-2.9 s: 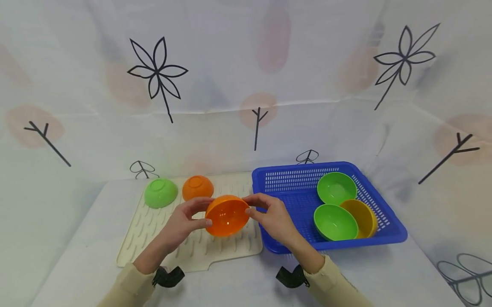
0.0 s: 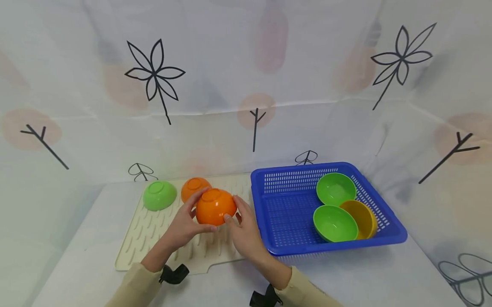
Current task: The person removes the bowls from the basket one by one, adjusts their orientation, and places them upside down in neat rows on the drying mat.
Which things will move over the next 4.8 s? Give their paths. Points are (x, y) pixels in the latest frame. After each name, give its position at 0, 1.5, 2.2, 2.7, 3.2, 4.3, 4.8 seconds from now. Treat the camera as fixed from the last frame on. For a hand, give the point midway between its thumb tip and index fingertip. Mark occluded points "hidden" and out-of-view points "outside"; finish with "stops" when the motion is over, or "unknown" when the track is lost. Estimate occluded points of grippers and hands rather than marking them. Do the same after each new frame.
orange plastic bowl: (216, 207) (231, 194) stops
left hand: (220, 207) (236, 190) stops
right hand: (235, 205) (245, 204) (246, 204) (245, 208) (231, 225) (332, 176) (332, 192)

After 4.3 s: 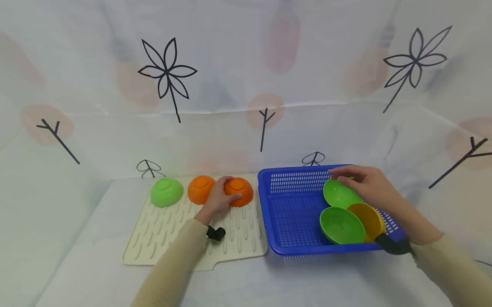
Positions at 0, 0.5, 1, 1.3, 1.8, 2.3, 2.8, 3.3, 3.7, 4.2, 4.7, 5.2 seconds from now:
green plastic bowl: (342, 226) (342, 226) (340, 226) (338, 226) (334, 225) (331, 218) (324, 200) (313, 202) (301, 206) (293, 208) (286, 206) (281, 205)
left hand: (243, 187) (244, 187) (244, 187) (243, 188) (244, 188) (244, 187) (243, 184) (241, 181) (255, 184) (274, 205) stops
right hand: (341, 178) (340, 194) (341, 208) (342, 210) (345, 213) (345, 205) (343, 191) (333, 194) (322, 196) (314, 199) (309, 197) (304, 196)

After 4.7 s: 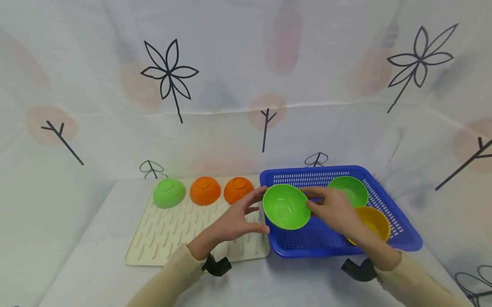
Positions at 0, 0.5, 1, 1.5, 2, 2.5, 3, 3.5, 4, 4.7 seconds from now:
green plastic bowl: (287, 207) (282, 206) (272, 204) (271, 202) (265, 200) (257, 200) (258, 202) (255, 205) (251, 207) (240, 210)
left hand: (277, 207) (275, 206) (267, 204) (263, 204) (259, 203) (253, 206) (257, 208) (254, 202) (252, 205) (243, 211)
right hand: (310, 198) (305, 197) (298, 198) (297, 197) (290, 199) (286, 195) (283, 198) (280, 201) (276, 203) (263, 210)

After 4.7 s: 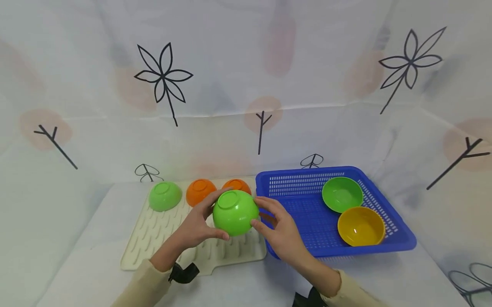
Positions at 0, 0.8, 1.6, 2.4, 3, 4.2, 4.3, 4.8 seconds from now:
green plastic bowl: (235, 212) (203, 218) (173, 222) (160, 226) stops
left hand: (238, 213) (206, 219) (177, 217) (165, 220) stops
right hand: (259, 212) (224, 219) (190, 230) (176, 237) (177, 234) (213, 208) (225, 203) (322, 173)

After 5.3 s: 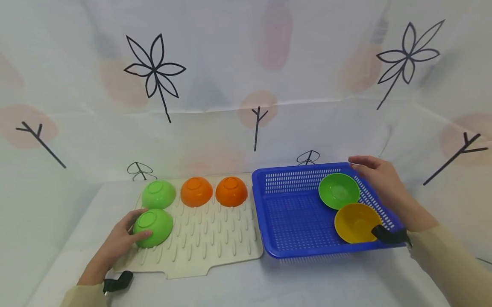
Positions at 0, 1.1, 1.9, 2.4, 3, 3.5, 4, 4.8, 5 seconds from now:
green plastic bowl: (339, 191) (337, 192) (338, 196) (338, 189) (333, 180) (325, 185) (314, 192) (292, 209) (287, 212)
right hand: (360, 161) (355, 178) (355, 182) (358, 176) (358, 174) (347, 177) (335, 183) (312, 198) (307, 199)

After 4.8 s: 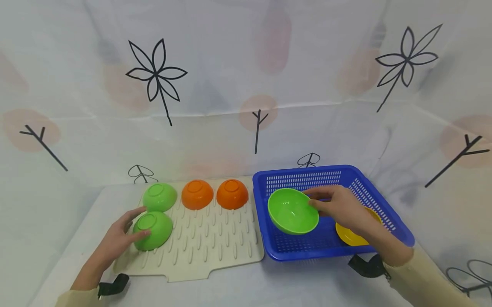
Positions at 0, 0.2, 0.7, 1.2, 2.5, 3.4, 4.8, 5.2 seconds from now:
green plastic bowl: (293, 211) (288, 215) (273, 219) (260, 222) (237, 221) (237, 222) (231, 216) (230, 220)
left hand: (154, 219) (157, 215) (200, 218) (236, 224) (229, 222) stops
right hand: (313, 200) (308, 202) (293, 205) (280, 209) (261, 211) (263, 210) (256, 207) (254, 210)

